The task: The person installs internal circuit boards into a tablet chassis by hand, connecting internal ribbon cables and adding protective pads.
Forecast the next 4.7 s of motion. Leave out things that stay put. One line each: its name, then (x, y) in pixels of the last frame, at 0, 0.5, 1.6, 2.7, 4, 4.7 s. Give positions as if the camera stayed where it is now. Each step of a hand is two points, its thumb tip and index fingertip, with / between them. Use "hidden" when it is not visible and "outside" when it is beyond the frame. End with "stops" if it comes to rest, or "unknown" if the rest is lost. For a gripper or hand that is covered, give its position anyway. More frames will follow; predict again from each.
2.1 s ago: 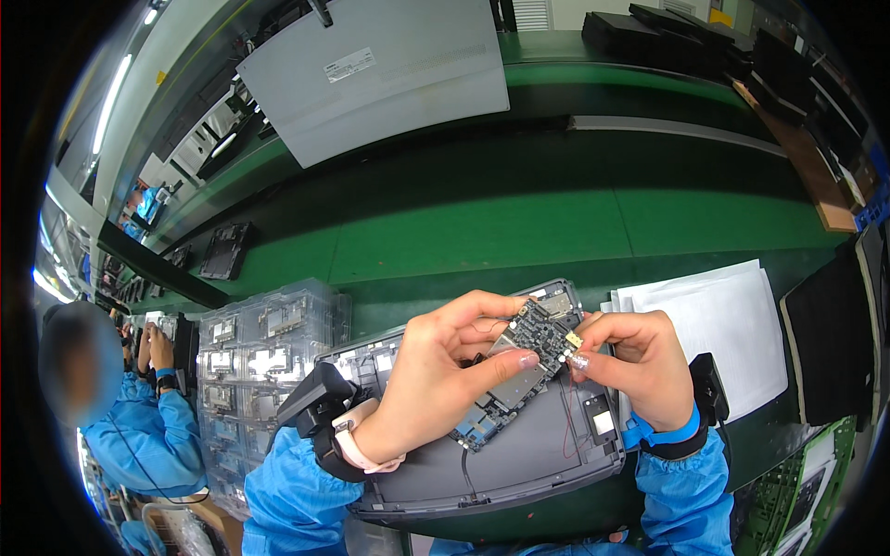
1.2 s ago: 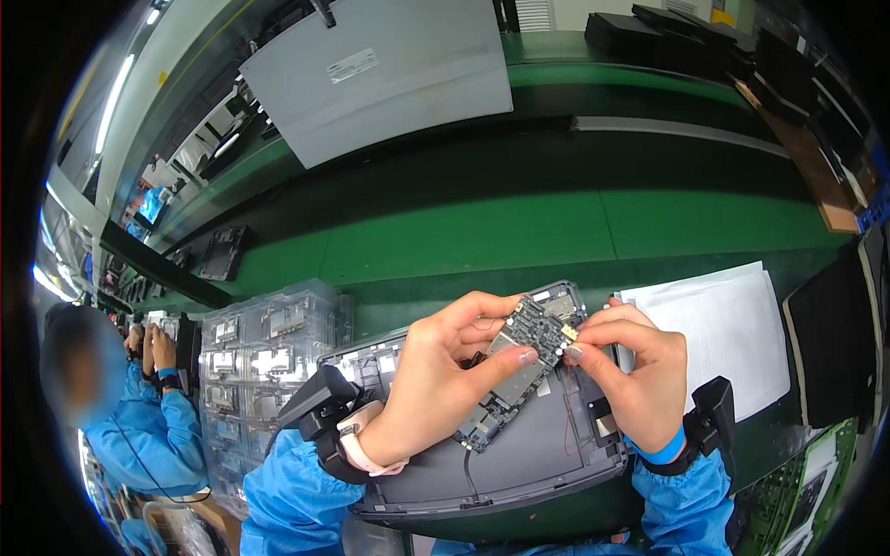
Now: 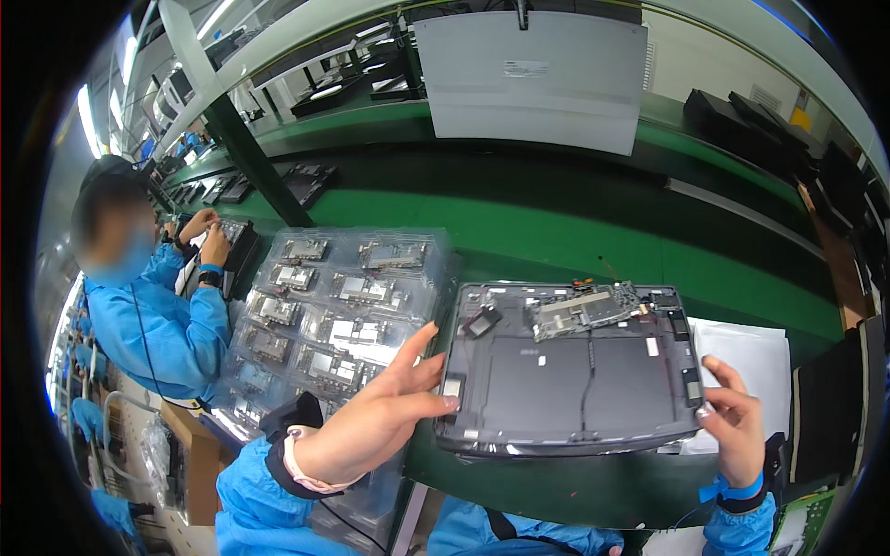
gray tablet chassis: (570, 367) (634, 237) (611, 210) stops
circuit board with metal shield: (584, 311) (640, 209) (619, 188) stops
circuit board with metal shield: (274, 311) (274, 311) (282, 318) (400, 233) (618, 307) (616, 315)
left hand: (449, 406)/(445, 328) (351, 274)/(368, 242) (264, 334)/(282, 302) (353, 261)/(354, 213) (610, 315)/(610, 302) (610, 327)/(594, 256)
right hand: (700, 419)/(697, 398) (725, 276)/(718, 272) (704, 286)/(696, 264) (675, 358)/(674, 346) (678, 372)/(683, 363) (651, 367)/(656, 361)

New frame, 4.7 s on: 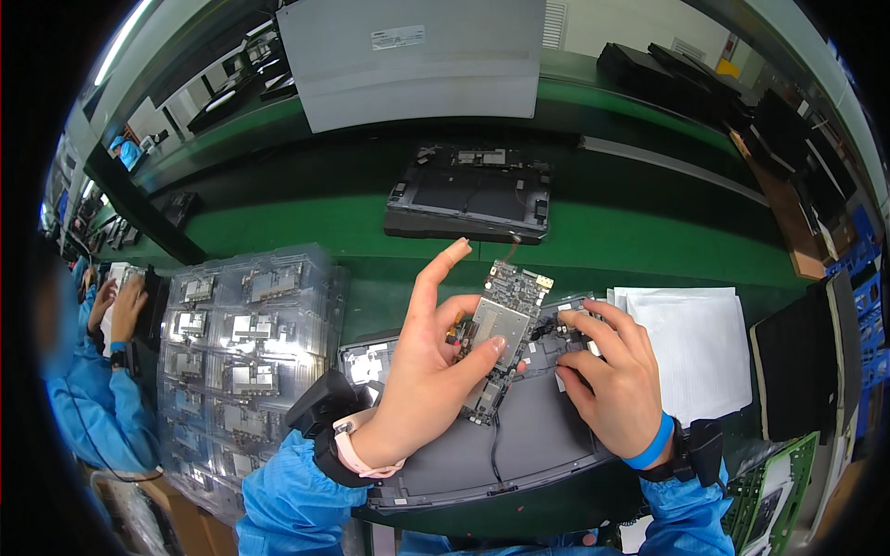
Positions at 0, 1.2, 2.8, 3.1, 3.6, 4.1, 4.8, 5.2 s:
circuit board with metal shield: (499, 338) (516, 331) (589, 363) (598, 360) (610, 362) (622, 364) (628, 375) (633, 373)
left hand: (499, 346)/(468, 255) (523, 359)/(540, 330) (593, 416)/(601, 400) (599, 410)/(609, 393) (612, 414)/(618, 401) (623, 411)/(625, 398) (623, 392)/(626, 315) (628, 392)/(636, 316)
right hand: (570, 373)/(575, 367) (575, 358)/(577, 350) (619, 413)/(630, 401) (612, 409)/(627, 385) (623, 411)/(638, 389) (637, 406)/(647, 400) (661, 379)/(670, 368) (664, 377)/(669, 370)

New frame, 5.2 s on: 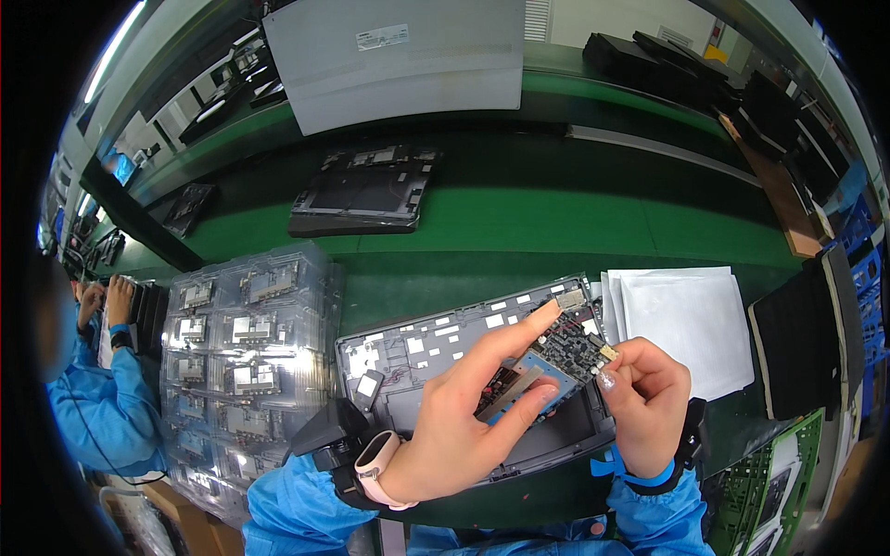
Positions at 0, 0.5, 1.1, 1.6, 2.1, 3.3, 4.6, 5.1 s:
gray tablet chassis: (470, 391) (470, 391) (470, 391) (470, 391) (470, 391) (470, 391) (470, 391) (495, 383)
circuit board with metal shield: (544, 373) (545, 372) (467, 365) (539, 313) (573, 312) (584, 330) (541, 311) (489, 334)
left hand: (538, 393)/(538, 306) (543, 386)/(544, 305) (474, 387)/(472, 275) (538, 328)/(551, 253) (571, 330)/(566, 327) (581, 338)/(574, 277) (538, 318)/(550, 278) (382, 437)/(338, 360)
right hand: (588, 378)/(595, 370) (595, 369)/(608, 362) (577, 345)/(577, 324) (588, 333)/(587, 326) (587, 333)/(593, 331) (612, 316)/(609, 314) (591, 387)/(593, 373) (624, 397)/(624, 350)

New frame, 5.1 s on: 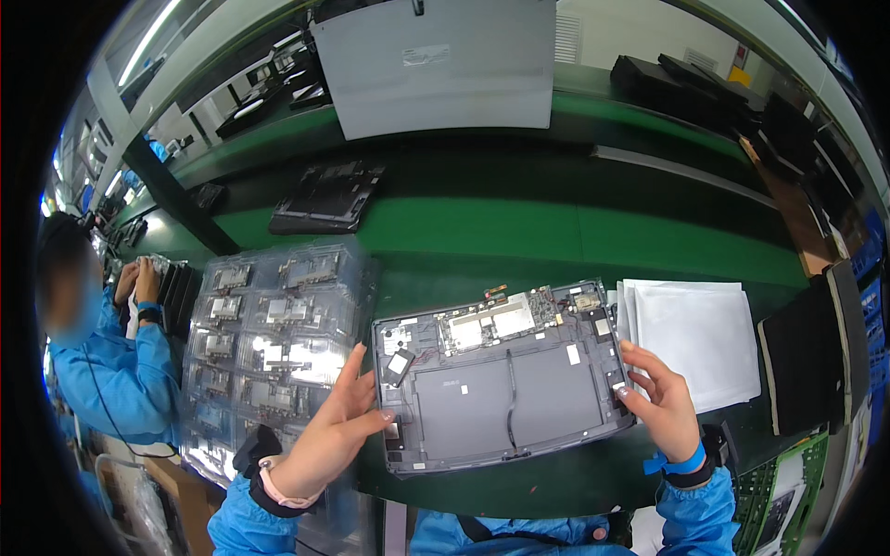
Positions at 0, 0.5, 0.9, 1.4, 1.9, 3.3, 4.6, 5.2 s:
gray tablet chassis: (499, 378) (482, 284) (540, 207) (507, 188) stops
circuit board with metal shield: (492, 322) (474, 226) (526, 183) (512, 165) stops
circuit board with metal shield: (225, 307) (225, 307) (225, 307) (229, 306) (224, 306) (496, 321) (560, 338) (564, 361)
left hand: (384, 409)/(354, 338) (363, 270)/(357, 231) (219, 330)/(221, 318) (219, 321)/(219, 305) (221, 324)/(222, 302) (479, 339)/(473, 281) (563, 384)/(567, 371) (562, 377)/(565, 311)
right hand: (620, 397)/(623, 352) (650, 275)/(634, 247) (635, 220)/(627, 214) (643, 219)/(655, 203) (604, 358)/(598, 339) (609, 372)/(602, 366) (582, 381)/(592, 368) (611, 362)/(614, 356)

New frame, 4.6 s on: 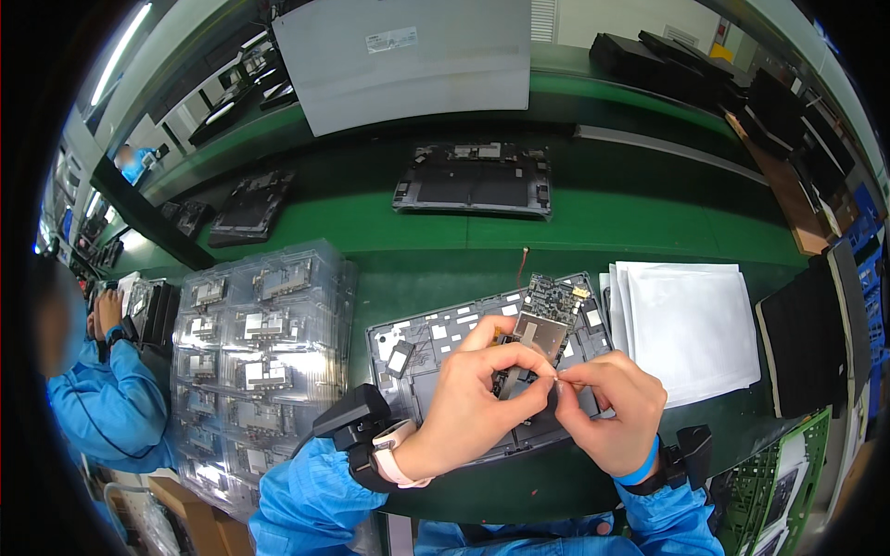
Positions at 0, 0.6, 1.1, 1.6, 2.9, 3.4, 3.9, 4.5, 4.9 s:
circuit board with metal shield: (537, 338) (544, 363) (545, 362) (545, 360) (513, 353) (556, 312) stops
left hand: (542, 390)/(545, 376) (541, 382)/(539, 310) (541, 382)/(536, 304) (543, 378)/(543, 305) (511, 370)/(526, 306) (562, 323)/(561, 264) (563, 326)/(563, 272) stops
right hand: (563, 386)/(573, 373) (594, 364)/(597, 358) (592, 363)/(594, 358) (597, 359)/(602, 355) (592, 323)/(589, 318) (602, 310)/(597, 311) (602, 306)/(597, 314) (603, 304)/(599, 304) (600, 309)/(600, 303)

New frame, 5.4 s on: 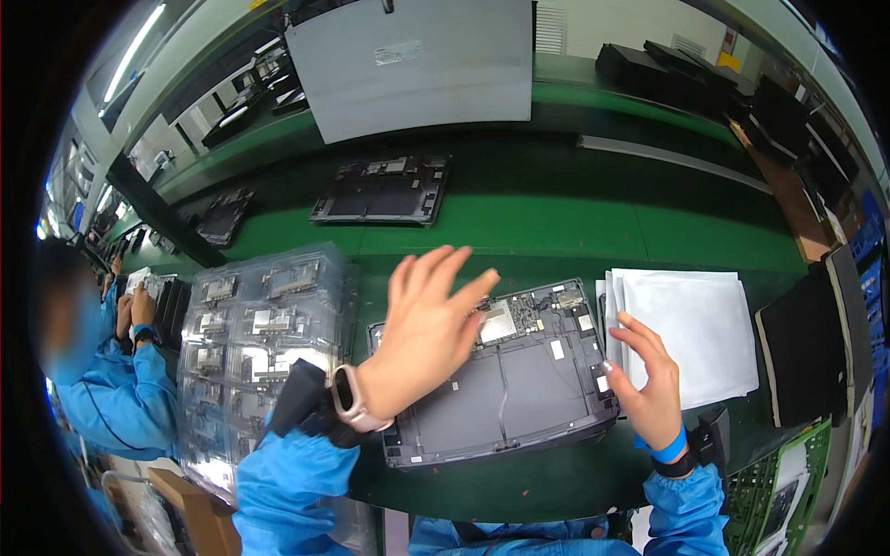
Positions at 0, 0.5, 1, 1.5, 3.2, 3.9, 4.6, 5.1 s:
gray tablet chassis: (494, 378) (502, 379) (544, 240) (571, 182) (540, 178) stops
circuit board with metal shield: (498, 321) (492, 330) (546, 201) hidden (541, 157) stops
circuit board with metal shield: (211, 324) (211, 324) (211, 324) (219, 360) (215, 246) (479, 316) (555, 335) (557, 337)
left hand: (471, 312)/(492, 269) (410, 435)/(375, 361) (288, 333)/(269, 272) (221, 370)/(216, 351) (204, 248)/(177, 206) (471, 353)/(440, 259) (564, 381)/(566, 365) (562, 380)/(565, 367)
right hand: (604, 374)/(610, 346) (622, 385)/(621, 356) (661, 259)/(645, 243) (650, 196)/(636, 192) (579, 398)/(584, 392) (598, 372)/(592, 365) (592, 387)/(588, 359) (589, 392)/(585, 361)

